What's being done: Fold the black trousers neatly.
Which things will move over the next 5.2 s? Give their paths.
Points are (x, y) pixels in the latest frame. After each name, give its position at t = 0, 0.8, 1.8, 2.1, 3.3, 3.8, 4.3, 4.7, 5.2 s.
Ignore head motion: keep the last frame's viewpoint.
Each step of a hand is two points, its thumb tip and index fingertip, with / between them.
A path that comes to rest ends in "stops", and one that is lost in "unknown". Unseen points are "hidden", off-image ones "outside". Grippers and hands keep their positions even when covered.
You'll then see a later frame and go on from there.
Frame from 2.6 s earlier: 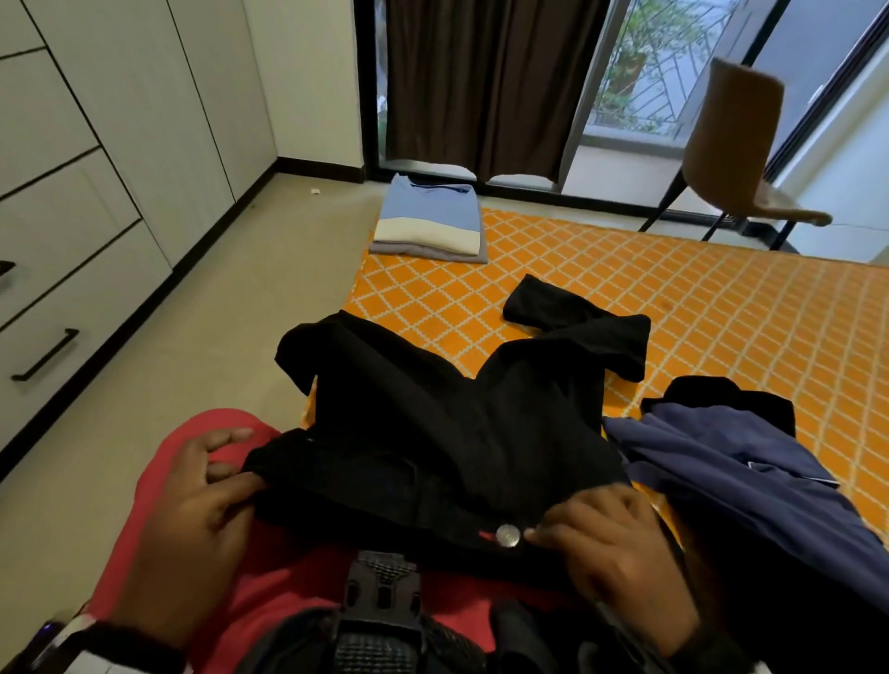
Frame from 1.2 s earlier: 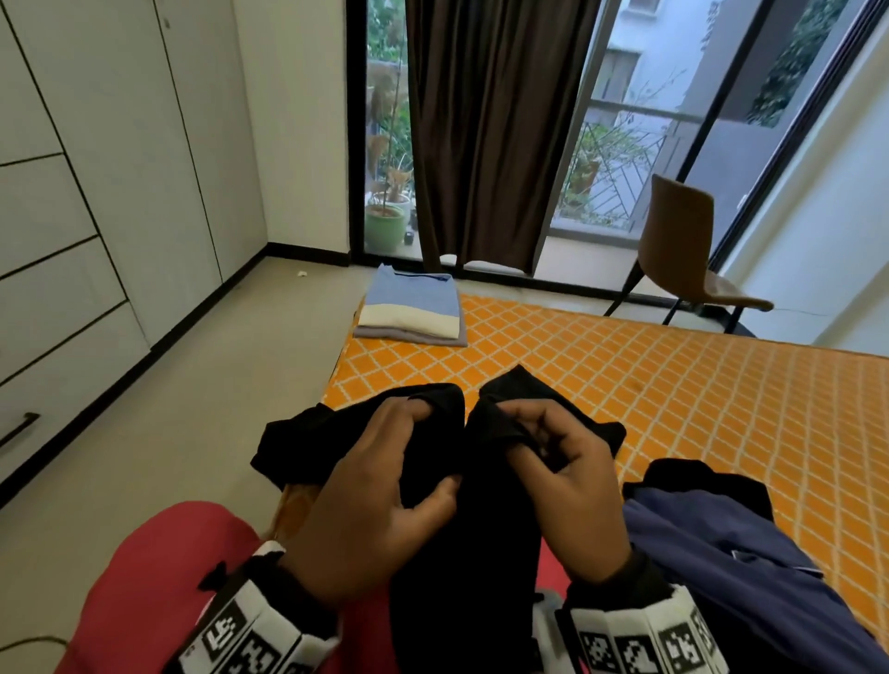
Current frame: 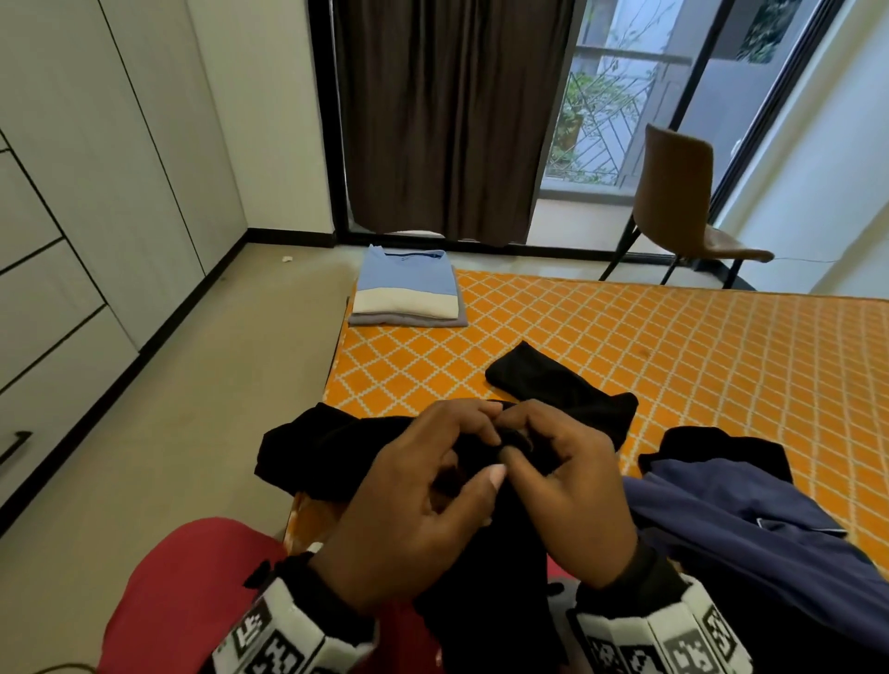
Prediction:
black trousers: (486, 535) (541, 407) (466, 197) (525, 110) (532, 112) (570, 139) (602, 155) (679, 98) (654, 187)
left hand: (491, 460)/(501, 433) (552, 292)/(537, 279) (456, 113)/(439, 64) outside/(482, 26) (381, 190)/(402, 170) (207, 297)/(206, 278) (510, 191)/(461, 116) (507, 215)/(540, 165) (463, 364)/(480, 363)
right hand: (507, 445)/(489, 438) (413, 453)/(485, 348) outside outside outside unknown

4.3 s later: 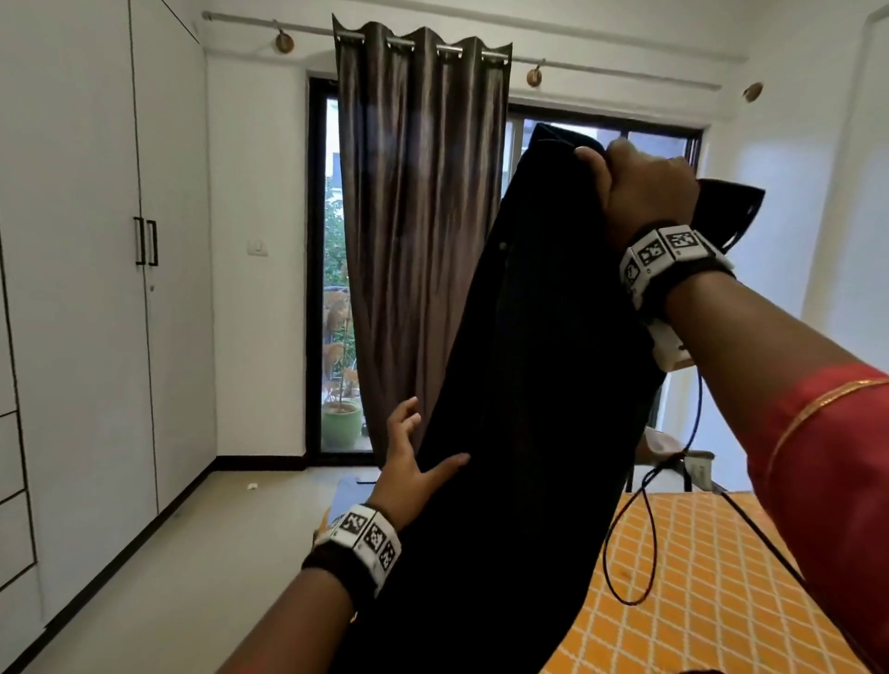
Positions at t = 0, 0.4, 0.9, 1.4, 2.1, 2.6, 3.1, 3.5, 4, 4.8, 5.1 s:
black trousers: (521, 431) (557, 404) (561, 451) (548, 467) (554, 639) (522, 667) outside (467, 668) (449, 665) outside outside
left hand: (460, 456)/(421, 401) (460, 477)/(478, 444) (435, 619)/(452, 616) (307, 559)/(305, 570) (351, 626)/(337, 649) (391, 629)/(377, 653) outside (266, 667)/outside (265, 666)/outside outside outside
right hand: (588, 144)/(617, 166) (642, 122)/(673, 140) (655, 168)/(687, 185) (757, 262)/(773, 298) (703, 483)/(729, 492) (569, 639)/(568, 619) (565, 656)/(574, 622) (372, 641)/(424, 643) (413, 665)/(425, 626) outside outside/(404, 652)

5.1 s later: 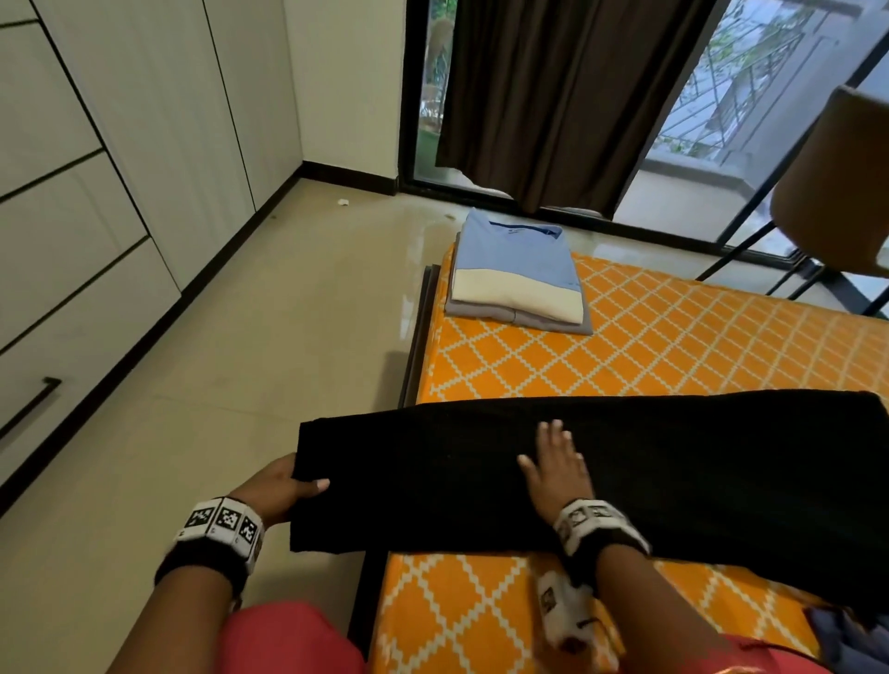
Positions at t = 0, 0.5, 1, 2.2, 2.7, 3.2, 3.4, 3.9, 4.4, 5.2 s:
black trousers: (597, 475) (581, 472) (588, 480) (696, 466) (745, 481) (724, 481) (646, 476) (605, 482) (608, 477) (619, 476)
left hand: (326, 484)/(334, 461) (319, 447)/(310, 452) (308, 441)/(297, 447) (588, 319)/(591, 311) (628, 523)/(638, 441) (549, 511)/(598, 441) (477, 514)/(520, 447) (427, 522)/(467, 439) (444, 561)/(447, 476) (482, 453)/(444, 398)
right hand: (529, 455)/(553, 426) (358, 481)/(395, 435) (569, 439)/(582, 406) (702, 497)/(698, 459) (685, 518)/(693, 530) (648, 530)/(644, 488) (569, 528)/(567, 507) (695, 443)/(689, 413) (502, 444)/(509, 403) (531, 452)/(566, 408)

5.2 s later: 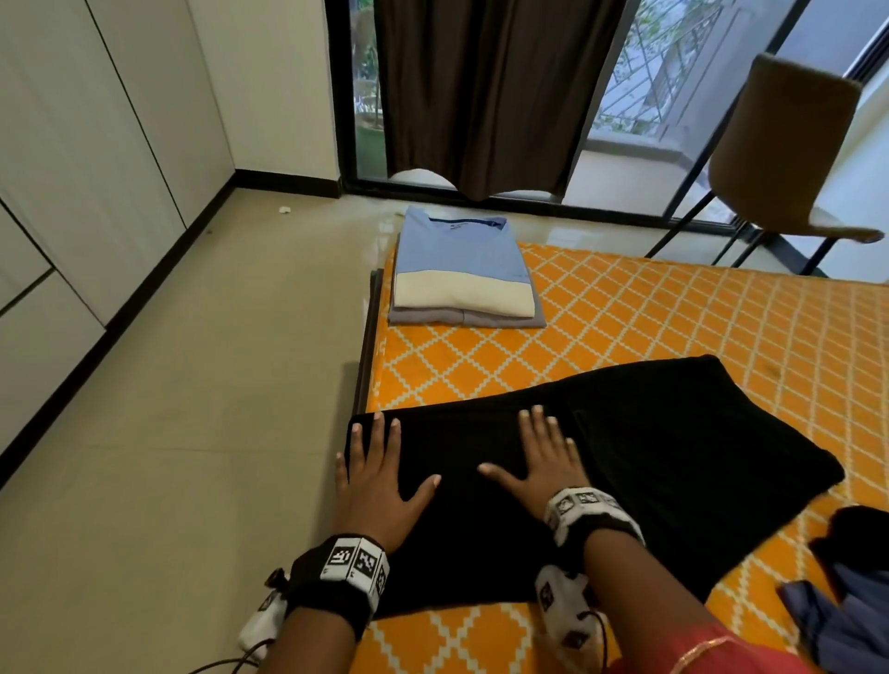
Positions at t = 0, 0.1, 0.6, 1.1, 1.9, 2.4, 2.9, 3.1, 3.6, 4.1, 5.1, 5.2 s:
black trousers: (583, 472) (583, 472) (583, 472) (583, 472) (583, 472) (607, 461) (653, 472) (587, 461) (567, 419) (536, 458) (536, 470) (536, 474)
left hand: (434, 476)/(391, 419) (436, 476)/(391, 419) (423, 470)/(392, 421) (436, 466)/(391, 451) (469, 496)/(400, 442) (434, 530)/(397, 490) (497, 561)/(445, 485) (425, 564)/(359, 509) (523, 542)/(563, 462) (546, 565)/(587, 493) (540, 401)/(480, 360) (560, 414)/(496, 373)
right hand: (487, 467)/(523, 410) (509, 456)/(546, 417) (487, 497)/(513, 445) (537, 475)/(562, 436) (603, 534)/(579, 451) (541, 516)/(541, 488) (443, 427)/(453, 448) (392, 381)/(405, 398) (679, 329)/(662, 331) (666, 439)/(667, 448) (657, 440)/(661, 447) (657, 441)/(661, 447)

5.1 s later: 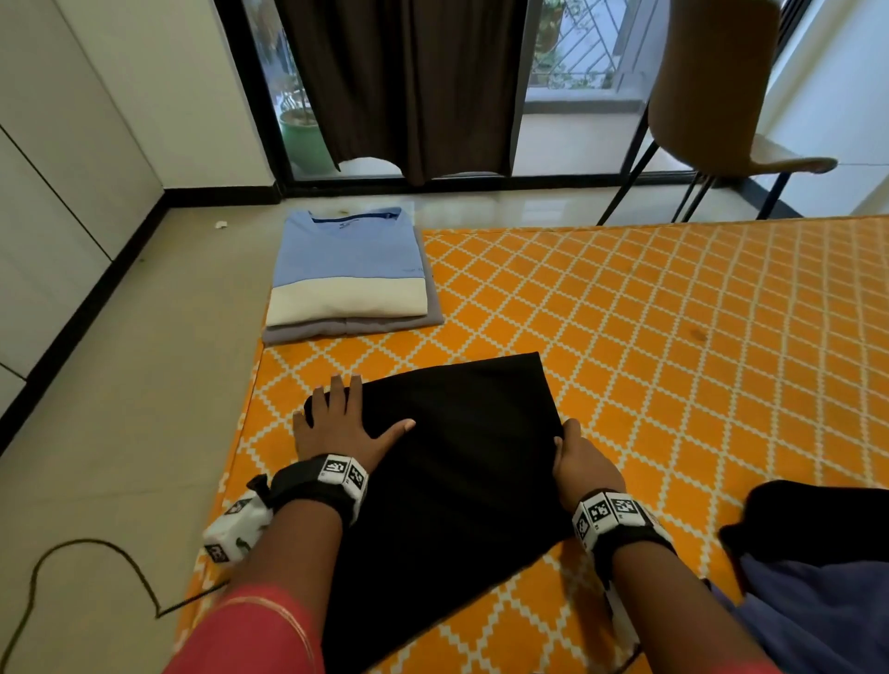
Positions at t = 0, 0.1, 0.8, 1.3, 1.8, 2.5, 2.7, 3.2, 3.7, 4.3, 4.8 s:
black trousers: (444, 479) (444, 484) (441, 462) (417, 513) (302, 503) (329, 496) (326, 501) (329, 499) (334, 494) stops
left hand: (411, 414)/(354, 374) (427, 427)/(367, 387) (507, 567)/(475, 475) (376, 629)/(384, 515) (229, 555)/(182, 530) (253, 595)/(211, 577) (229, 588)/(209, 578) (205, 585)/(185, 571) (251, 557)/(231, 561) (223, 565)/(215, 533) (212, 555)/(212, 564)
right hand: (557, 435)/(564, 441) (556, 436)/(565, 441) (553, 462)/(575, 455) (495, 444)/(473, 453) (298, 478)/(337, 443) (406, 521)/(460, 494) (408, 525)/(461, 495) (408, 527)/(461, 495) (411, 524)/(462, 495) (412, 525)/(461, 483) (448, 529)/(454, 484)

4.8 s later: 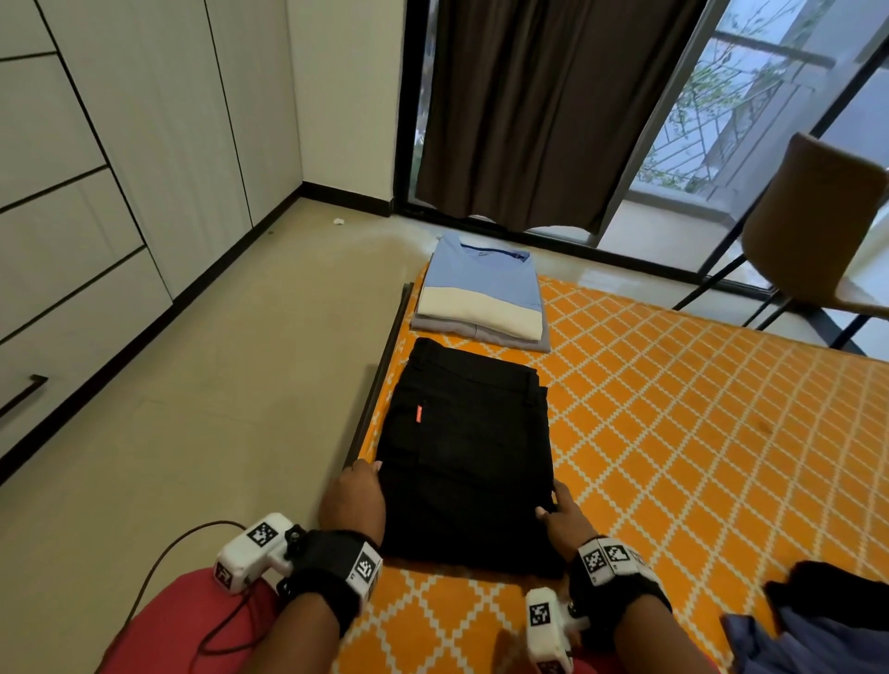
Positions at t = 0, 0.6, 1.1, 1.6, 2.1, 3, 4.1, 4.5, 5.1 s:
left hand: (378, 463)/(369, 472) (457, 521)/(407, 460) (466, 528)/(405, 494) (462, 532)/(408, 452) (425, 522)/(386, 471) (390, 487)/(367, 489) (404, 485)/(389, 486) (383, 466)/(371, 482) (432, 502)/(416, 467)
right hand: (540, 508)/(546, 478) (458, 513)/(450, 459) (432, 460)/(405, 424) (457, 419)/(472, 382) (445, 490)/(452, 450) (555, 505)/(545, 519) (548, 500)/(535, 508) (548, 502)/(551, 508) (430, 527)/(440, 485)

